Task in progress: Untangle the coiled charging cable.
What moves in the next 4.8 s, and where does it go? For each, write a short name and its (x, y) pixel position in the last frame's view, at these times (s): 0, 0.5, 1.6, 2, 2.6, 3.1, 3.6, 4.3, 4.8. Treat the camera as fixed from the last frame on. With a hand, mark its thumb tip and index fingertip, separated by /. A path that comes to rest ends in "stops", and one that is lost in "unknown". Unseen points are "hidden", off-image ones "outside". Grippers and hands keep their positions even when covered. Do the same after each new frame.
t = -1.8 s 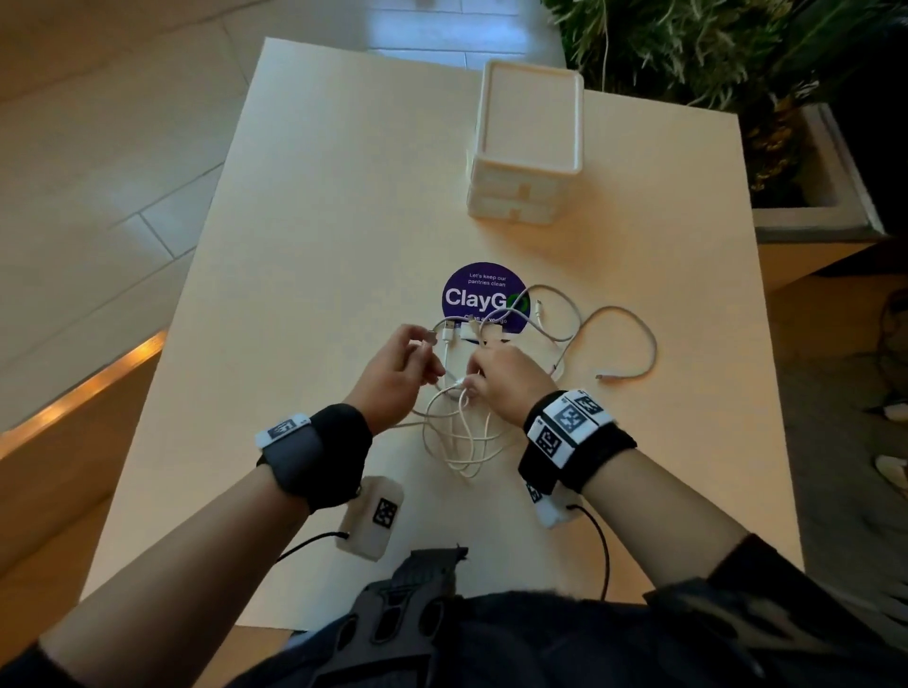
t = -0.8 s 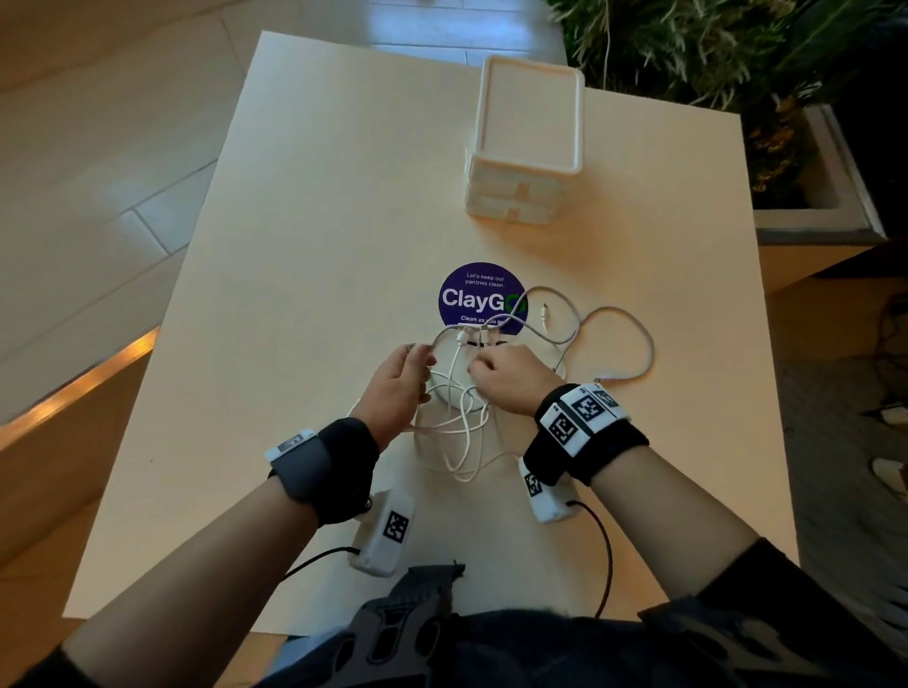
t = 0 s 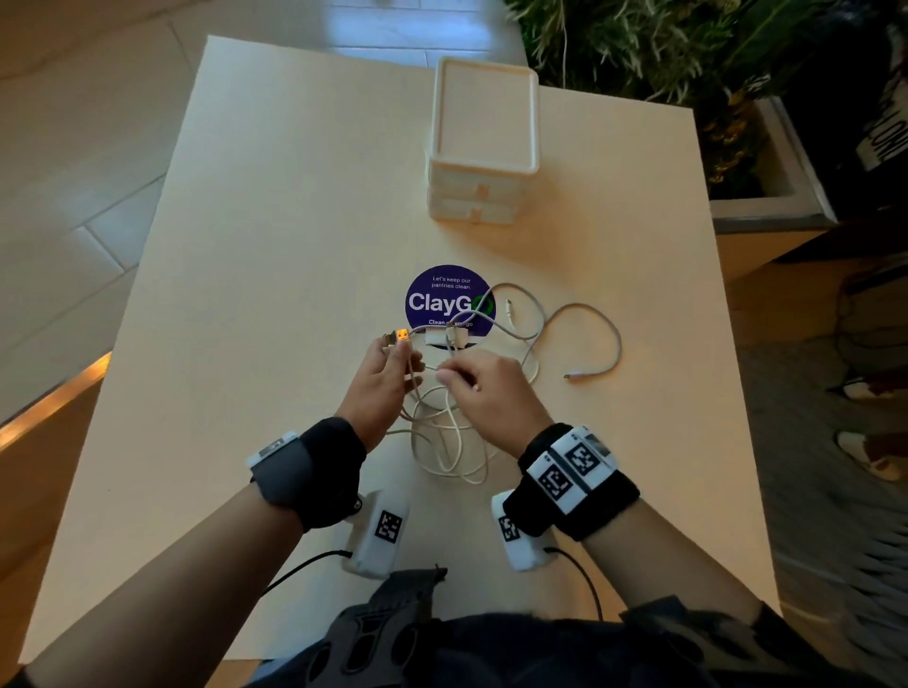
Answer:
bunch of white charging cables: (443, 394) (465, 389) (422, 393) (416, 411) (410, 439) (394, 442) (376, 410) (381, 417) (378, 402)
left hand: (400, 339)/(414, 349) (420, 337)/(425, 345) (358, 264)/(349, 290) (344, 335)/(327, 341) (413, 384)/(411, 406) (414, 397)/(417, 410) (326, 445)/(337, 464) (316, 435)/(328, 456) (258, 456)/(273, 479)
right hand: (442, 370)/(438, 378) (558, 358)/(557, 357) (424, 407)/(422, 401) (447, 388)/(443, 402) (421, 372)/(417, 362) (419, 358)/(415, 348) (476, 363)/(490, 298) (459, 466)/(471, 449) (586, 306)/(583, 328)

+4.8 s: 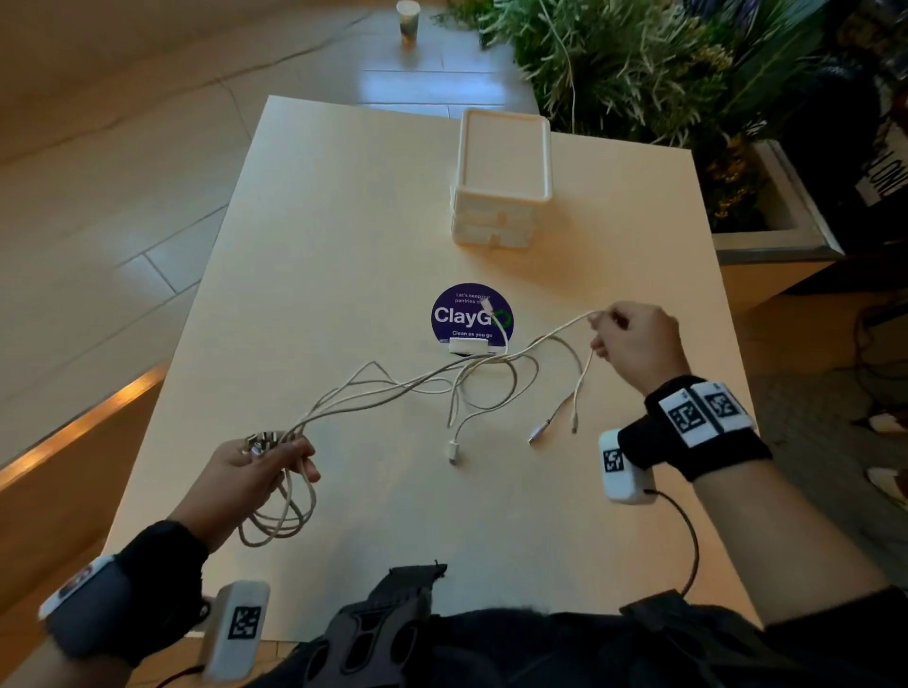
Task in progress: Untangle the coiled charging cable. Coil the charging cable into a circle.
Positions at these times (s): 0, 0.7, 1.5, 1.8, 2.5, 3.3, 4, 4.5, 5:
bunch of white charging cables: (411, 390) (402, 403) (398, 393) (396, 386) (352, 419) (343, 374) (363, 406) (364, 391) (432, 388)
left hand: (302, 441)/(314, 462) (316, 435)/(328, 452) (267, 458)/(282, 477) (254, 464)/(267, 485) (295, 420)/(304, 440) (245, 435)/(264, 453) (305, 444)/(308, 480) (263, 407)/(264, 396) (453, 405)/(444, 369)
right hand: (596, 312)/(594, 332) (474, 425)/(467, 418) (598, 303)/(594, 315) (578, 282)/(578, 292) (439, 401)/(429, 353) (558, 299)/(561, 292) (467, 421)/(461, 379) (524, 348)/(519, 343) (444, 361)/(431, 332)

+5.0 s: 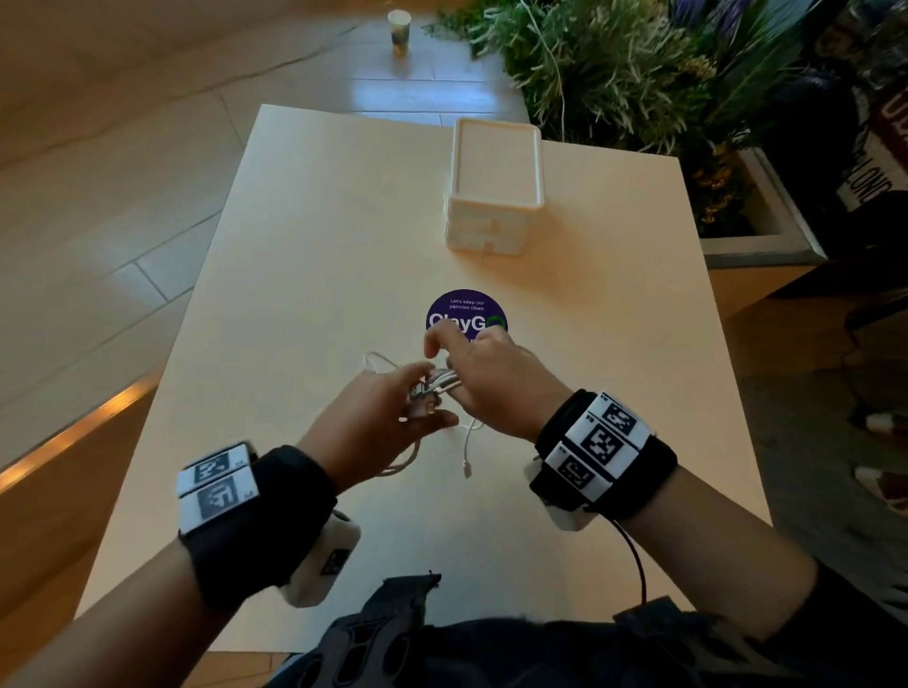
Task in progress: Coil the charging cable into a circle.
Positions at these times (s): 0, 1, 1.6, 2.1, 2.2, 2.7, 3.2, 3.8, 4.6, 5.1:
bunch of white charging cables: (428, 394) (403, 387) (418, 381) (408, 388) (402, 382) (405, 373) (400, 355) (391, 327) (393, 356) (380, 430)
left hand: (450, 411)/(440, 375) (367, 357)/(369, 376) (442, 343)/(447, 348) (299, 250)/(341, 289) (259, 249)/(327, 282) (355, 290)/(382, 332) (434, 376)/(429, 371) (390, 329)/(383, 357) (362, 299)/(388, 327) (344, 359)/(325, 368)
right hand: (440, 367)/(427, 339) (559, 365)/(561, 299) (392, 327)/(394, 284) (387, 406)/(389, 410) (387, 435)/(395, 409) (417, 346)/(410, 353) (405, 310)/(395, 311) (436, 302)/(424, 307) (389, 363)/(422, 281) (442, 414)/(439, 418)

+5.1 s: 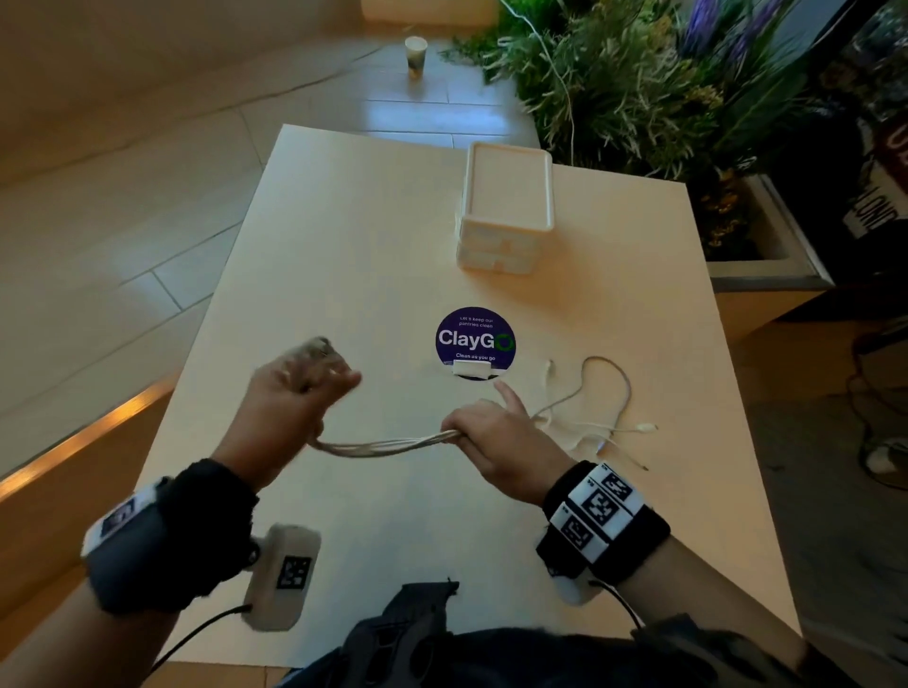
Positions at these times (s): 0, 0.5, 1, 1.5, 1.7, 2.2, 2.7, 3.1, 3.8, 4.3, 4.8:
bunch of white charging cables: (390, 444) (367, 417) (332, 453) (356, 485) (356, 508) (376, 526) (381, 401) (382, 410) (411, 375) (411, 370) (359, 371)
left hand: (358, 373)/(340, 383) (372, 411)/(344, 420) (321, 454)/(307, 462) (345, 505)/(323, 512) (354, 529)/(331, 533) (378, 552)/(361, 554) (385, 354)/(383, 384) (372, 322)/(385, 351) (443, 364)/(448, 373) (408, 329)/(445, 331) (315, 289)/(349, 317)
right hand: (451, 430)/(448, 434) (462, 404)/(461, 413) (526, 402)/(526, 406) (485, 439)/(503, 457) (454, 404)/(482, 427) (494, 380)/(489, 370) (375, 463)/(410, 372) (430, 420)/(412, 412) (452, 343)/(434, 331) (437, 371)/(457, 308) (440, 451)/(416, 425)

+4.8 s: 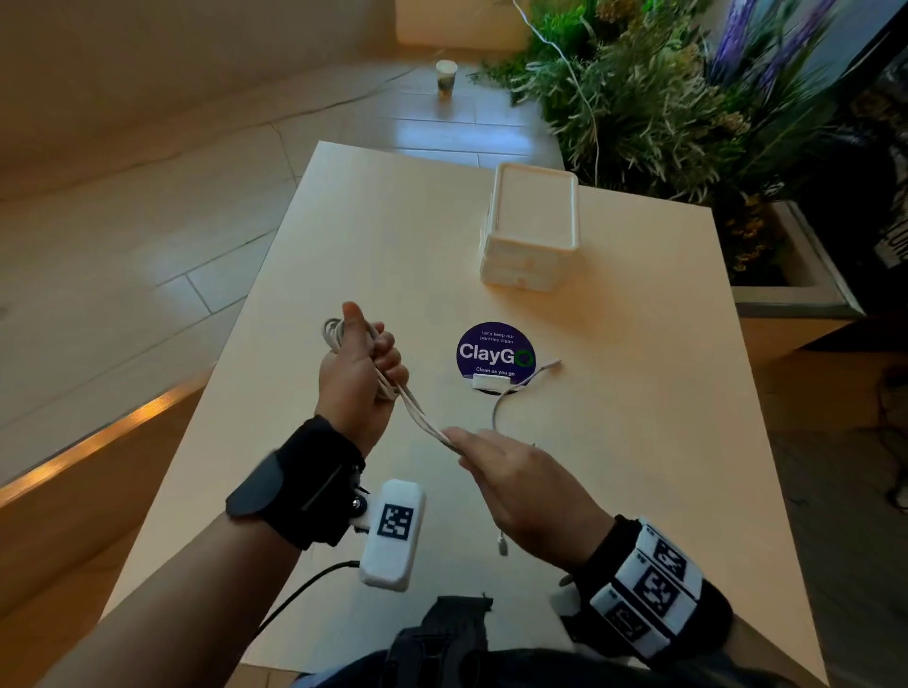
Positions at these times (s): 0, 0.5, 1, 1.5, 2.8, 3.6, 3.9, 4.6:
bunch of white charging cables: (386, 380) (439, 419) (444, 421) (418, 383) (400, 371) (424, 398) (424, 398) (442, 418)
left hand: (348, 300)/(378, 328) (488, 436)/(492, 435) (487, 438)/(472, 438) (416, 339)/(449, 352) (414, 313)/(400, 342) (455, 389)/(460, 379) (452, 391)/(449, 376) (465, 425)/(466, 424)
right hand: (461, 462)/(438, 436) (449, 386)/(458, 359) (451, 402)/(436, 380) (458, 405)/(447, 364) (441, 414)/(429, 400) (473, 362)/(469, 324) (427, 474)/(415, 450) (472, 389)/(454, 370)

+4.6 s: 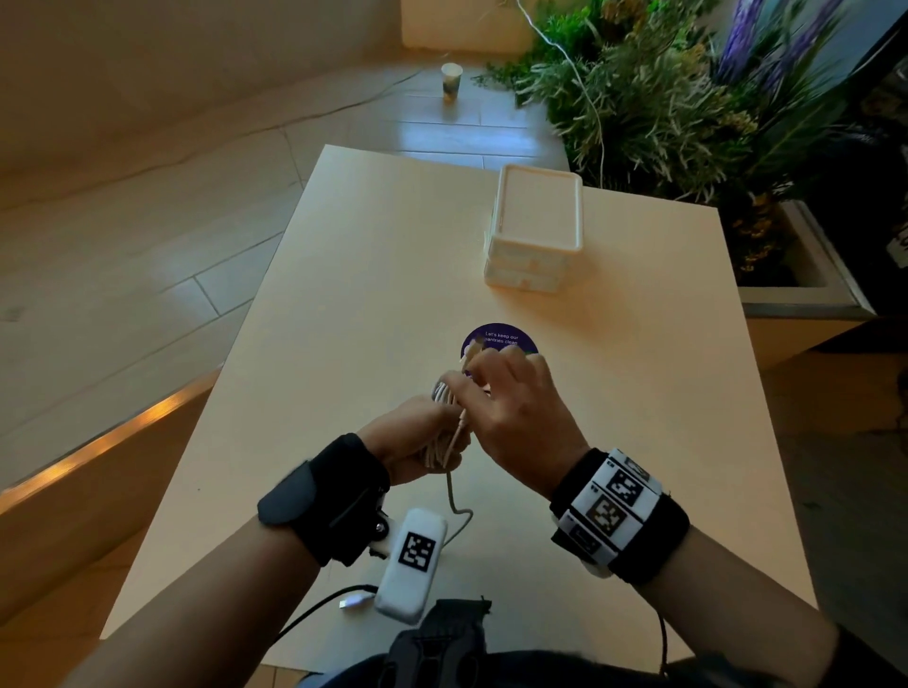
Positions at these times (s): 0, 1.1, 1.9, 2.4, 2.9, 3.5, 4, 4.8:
bunch of white charging cables: (445, 418) (451, 426) (421, 404) (440, 397) (431, 370) (441, 394) (396, 366) (424, 393)
left hand: (468, 426)/(469, 424) (501, 406)/(484, 411) (449, 382)/(446, 390) (484, 389)/(488, 370) (460, 340)/(474, 343) (456, 321)/(483, 370) (388, 314)/(405, 333) (437, 334)/(446, 373)
right hand: (475, 390)/(457, 371) (453, 375)/(457, 371) (436, 397)/(440, 388) (458, 375)/(449, 346) (458, 367)/(449, 323) (468, 364)/(455, 351) (462, 429)/(448, 405) (444, 363)/(433, 354)

